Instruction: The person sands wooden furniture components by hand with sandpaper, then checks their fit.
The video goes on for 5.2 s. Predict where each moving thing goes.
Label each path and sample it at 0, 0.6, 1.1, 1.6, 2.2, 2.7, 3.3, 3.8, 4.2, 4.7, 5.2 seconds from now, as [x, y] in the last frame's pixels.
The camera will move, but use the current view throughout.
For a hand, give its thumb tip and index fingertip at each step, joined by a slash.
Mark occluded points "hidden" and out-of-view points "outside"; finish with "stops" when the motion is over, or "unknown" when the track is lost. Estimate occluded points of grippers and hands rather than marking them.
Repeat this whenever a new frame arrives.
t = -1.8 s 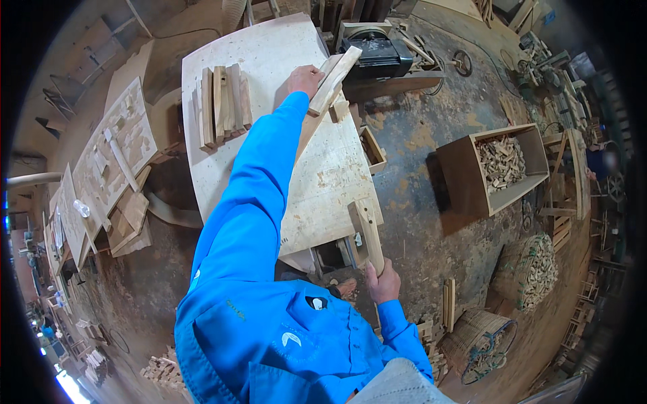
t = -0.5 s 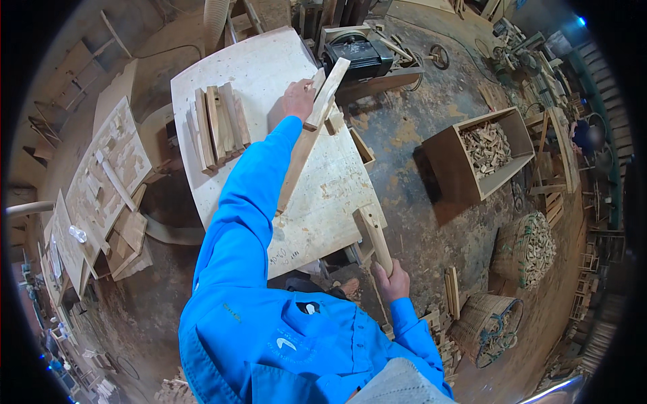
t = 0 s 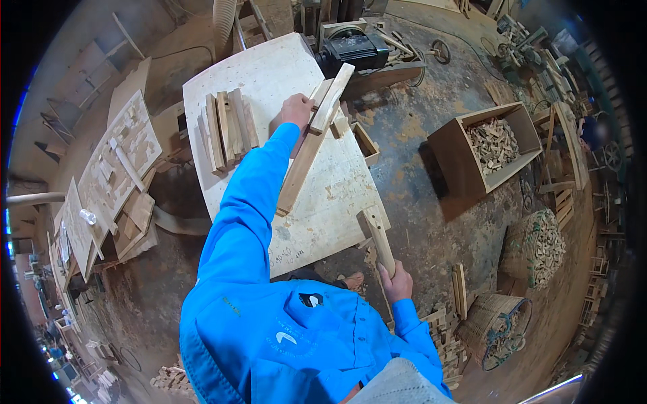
sliding plywood table with wooden fence and handle: [287, 159] [291, 157] [278, 131] [267, 105] [272, 126] [283, 179] stops
short pale wooden block: [320, 94] [322, 86] [316, 71] [306, 55] [318, 69] [318, 92] [363, 174] [372, 131] [370, 133] [363, 135] [353, 135]
left hand: [313, 99]/[308, 100] [317, 92]/[311, 94] [313, 75]/[307, 78] [306, 58]/[301, 61] [315, 72]/[310, 72] [314, 94]/[312, 91] [342, 177]/[344, 176] [327, 210]/[323, 198] [331, 213]/[329, 200] [334, 209]/[333, 196] [356, 161]/[348, 135]
right hand: [381, 266]/[390, 263] [378, 268]/[387, 265] [374, 248]/[383, 244] [367, 221]/[378, 221] [377, 242]/[387, 241] [392, 264]/[406, 251] [368, 182]/[370, 169] [370, 130]/[381, 121] [369, 133]/[381, 123] [361, 139]/[374, 125] [391, 213]/[404, 197]

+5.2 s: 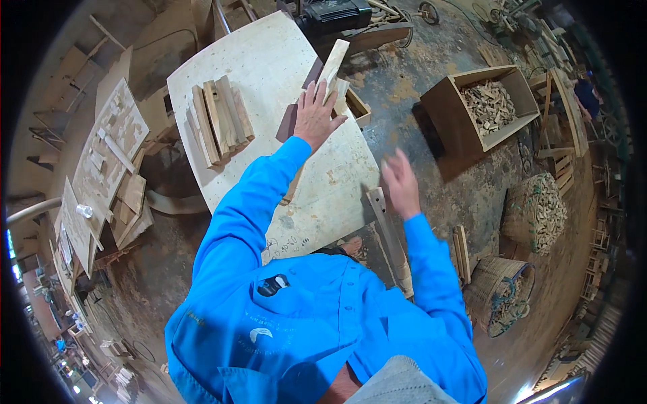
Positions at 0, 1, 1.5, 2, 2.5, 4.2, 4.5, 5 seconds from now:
sliding plywood table with wooden fence and handle: [275, 139] [264, 95] [245, 61] [238, 49] [242, 71] [266, 130] [260, 129] [260, 130]
short pale wooden block: [340, 91] [314, 53] [301, 25] [292, 20] [302, 33] hidden hidden hidden
long wooden slat: hidden hidden hidden hidden hidden [197, 82] [191, 105] [194, 98]
left hand: [345, 117]/[335, 92] [319, 73]/[307, 53] [305, 42]/[295, 27] [299, 32]/[289, 18] [312, 47]/[300, 31] [222, 98]/[202, 89] [207, 116]/[192, 120] [187, 116]/[197, 113]
right hand: [385, 168]/[397, 151] [367, 204]/[376, 201] [353, 161]/[364, 157] [344, 139]/[354, 141] [362, 169]/[371, 167] [383, 224]/[389, 221] stops

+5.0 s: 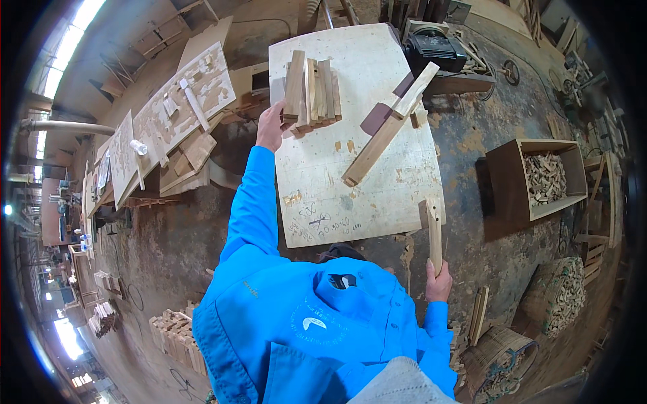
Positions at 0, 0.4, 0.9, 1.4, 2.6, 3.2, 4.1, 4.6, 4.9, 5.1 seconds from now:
sliding plywood table with wooden fence and handle: [355, 138] [355, 138] [356, 136] [353, 138] [358, 136] [356, 137] [366, 124] [355, 96] [354, 90] [353, 89]
long wooden slat: [293, 86] [286, 88] [275, 90] [370, 83] [398, 96] [400, 87] [392, 75] [386, 54] [384, 49] [386, 48]
left hand: [283, 100]/[291, 101] [293, 101]/[286, 100] [266, 104]/[274, 102] [351, 94]/[359, 96] [410, 73]/[406, 68] [395, 92]/[393, 89] [386, 80]/[383, 78] [381, 59]/[377, 58] [381, 53]/[377, 52] [383, 53]/[378, 53]
right hand: [430, 261]/[436, 260] [430, 261]/[435, 260] [430, 260]/[436, 258] [429, 261]/[435, 259] [429, 268]/[437, 265] [427, 263]/[434, 261] [420, 248]/[428, 249] [420, 218]/[429, 218] [421, 207]/[429, 208] [422, 207]/[431, 208]

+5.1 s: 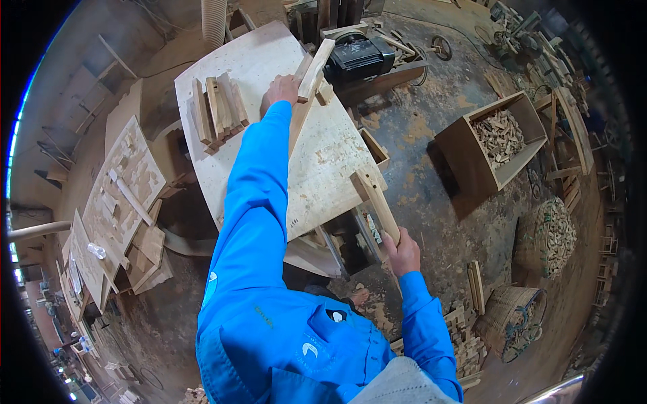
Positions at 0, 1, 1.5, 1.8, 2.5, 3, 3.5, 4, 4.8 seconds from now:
sliding plywood table with wooden fence and handle: [277, 133] [295, 179] [298, 185] [297, 181] [283, 148] [282, 137] [280, 148] [292, 172] [294, 180]
long wooden slat: [301, 72] [316, 110] [326, 112] [325, 108] [309, 78] [303, 72] [309, 81] [322, 97] [323, 101]
left hand: [299, 79]/[295, 79] [306, 126]/[299, 119] [317, 126]/[312, 121] [317, 121]/[311, 117] [303, 89]/[298, 87] [300, 80]/[296, 79] [305, 91]/[298, 88] [315, 111]/[308, 100] [319, 112]/[314, 111]
right hand: [385, 235]/[394, 230] [402, 276]/[409, 270] [402, 285]/[411, 279] [401, 284]/[409, 278] [390, 249]/[398, 246] [384, 235]/[394, 231] [391, 248]/[400, 243] [401, 270]/[408, 264] [401, 282]/[409, 275]

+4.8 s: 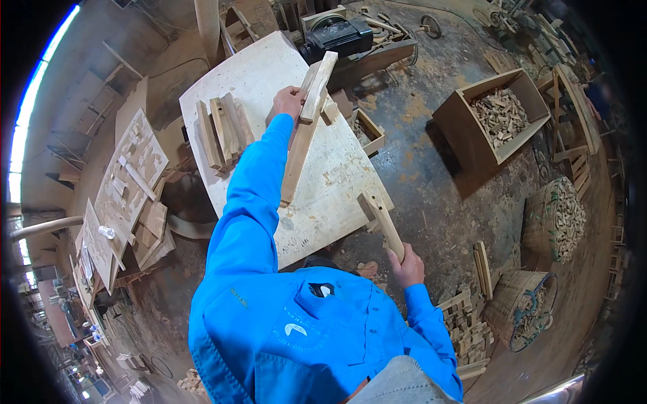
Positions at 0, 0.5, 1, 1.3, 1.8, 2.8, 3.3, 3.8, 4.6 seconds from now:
sliding plywood table with wooden fence and handle: [282, 151] [275, 137] [270, 118] [267, 113] [274, 126] [286, 158] [283, 151] [277, 131] [268, 115]
long wooden slat: [308, 81] [303, 68] [295, 55] [292, 53] [302, 62] [315, 85] [312, 76] [304, 61] [293, 52]
left hand: [305, 91]/[301, 90] [298, 75]/[293, 76] [293, 60]/[290, 63] [291, 57]/[288, 60] [301, 67]/[297, 67] [308, 91]/[307, 93] [307, 81]/[304, 84] [301, 65]/[298, 69] [294, 53]/[291, 54]
right hand: [391, 251]/[400, 245] [382, 234]/[393, 233] [374, 210]/[385, 206] [370, 202]/[381, 201] [382, 220]/[391, 218] [394, 259]/[403, 253] [390, 254]/[401, 254] [382, 233]/[392, 228] [374, 207]/[384, 205]

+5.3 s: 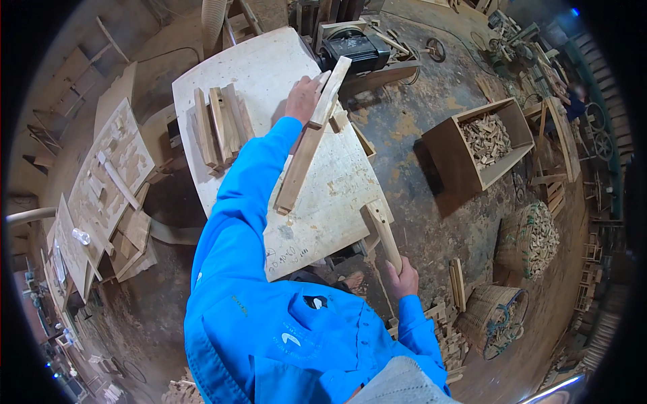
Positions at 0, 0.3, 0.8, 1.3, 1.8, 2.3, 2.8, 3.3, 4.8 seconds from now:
sliding plywood table with wooden fence and handle: [280, 155] [283, 167] [289, 170] [285, 160] [272, 132] [270, 119] [278, 137] [281, 166] [304, 191]
long wooden slat: [321, 82] [317, 97] [320, 90] [318, 79] [310, 61] [304, 55] [317, 67] [328, 78] hidden
left hand: [315, 89]/[314, 82] [312, 98]/[306, 99] [317, 92]/[311, 94] [314, 81]/[309, 85] [304, 62]/[302, 64] [304, 53]/[300, 56] [315, 68]/[311, 70] [321, 81]/[320, 75] [327, 265]/[330, 253]
right hand: [388, 263]/[396, 257] [388, 272]/[395, 267] [386, 281]/[393, 275] [384, 271]/[392, 264] [377, 245]/[385, 239] [374, 232]/[382, 229] [382, 251]/[391, 246] [389, 271]/[396, 265] [399, 239]/[404, 225]

